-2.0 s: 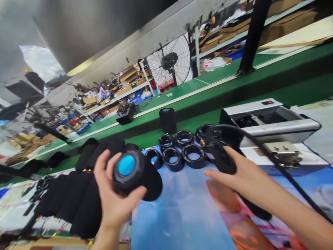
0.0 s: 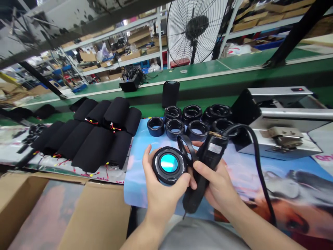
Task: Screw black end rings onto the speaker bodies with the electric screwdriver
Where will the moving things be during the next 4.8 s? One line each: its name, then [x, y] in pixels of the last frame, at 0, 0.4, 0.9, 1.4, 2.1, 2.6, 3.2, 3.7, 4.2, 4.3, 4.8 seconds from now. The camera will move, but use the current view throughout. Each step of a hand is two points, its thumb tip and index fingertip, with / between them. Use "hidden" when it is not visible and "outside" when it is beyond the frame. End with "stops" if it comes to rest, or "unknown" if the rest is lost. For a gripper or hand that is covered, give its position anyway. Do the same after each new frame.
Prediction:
black cylindrical speaker with blue end: [169, 166] [170, 167] [171, 167] [180, 162] [184, 163] [183, 162] [182, 163] [182, 165] [226, 162] [235, 159] [266, 161]
black corded electric screwdriver: [205, 171] [222, 170] [241, 192] [206, 161] [222, 162] [216, 162] [217, 159] [217, 165] [327, 162] outside hidden
black plastic end ring: [186, 151] [199, 152] [199, 168] [180, 162] [183, 161] [183, 161] [182, 162] [182, 164] [229, 160] [238, 158] [270, 160]
left hand: [185, 172]/[149, 147] [191, 185]/[145, 146] [190, 187]/[157, 146] [198, 185]/[176, 144] [206, 189]/[176, 143] [207, 192]/[176, 144] [207, 190]/[178, 144] [203, 190]/[180, 147] [255, 187]/[216, 142] [269, 186]/[225, 139] [300, 183]/[249, 138]
right hand: [191, 159]/[191, 144] [205, 163]/[206, 143] [196, 185]/[210, 159] [193, 174]/[188, 151] [192, 178]/[194, 142] [191, 173]/[196, 152] [191, 173]/[190, 146] [196, 173]/[199, 153] unknown

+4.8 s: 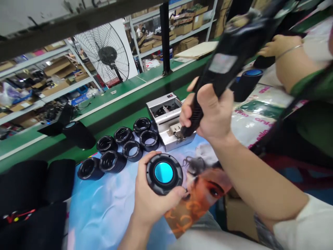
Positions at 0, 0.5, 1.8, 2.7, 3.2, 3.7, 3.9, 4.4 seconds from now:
black cylindrical speaker with blue end: [164, 174] [164, 171] [163, 166] [164, 166] [165, 166] [158, 173] [161, 166] [160, 165]
black corded electric screwdriver: [219, 76] [192, 94] hidden [160, 76] hidden hidden [212, 64] [218, 77]
left hand: [181, 186]/[154, 155] [182, 183]/[156, 153] [184, 186]/[155, 151] [187, 192]/[154, 153] [194, 200]/[161, 153] [181, 188]/[147, 154] [190, 197]/[151, 151] [189, 192]/[151, 149]
right hand: [195, 82]/[194, 93] [195, 77]/[180, 98] unknown

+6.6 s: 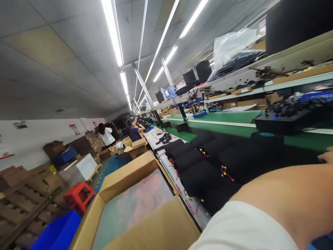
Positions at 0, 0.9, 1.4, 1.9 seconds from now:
black cylindrical speaker with blue end: [266, 151] [279, 132] [292, 112] hidden

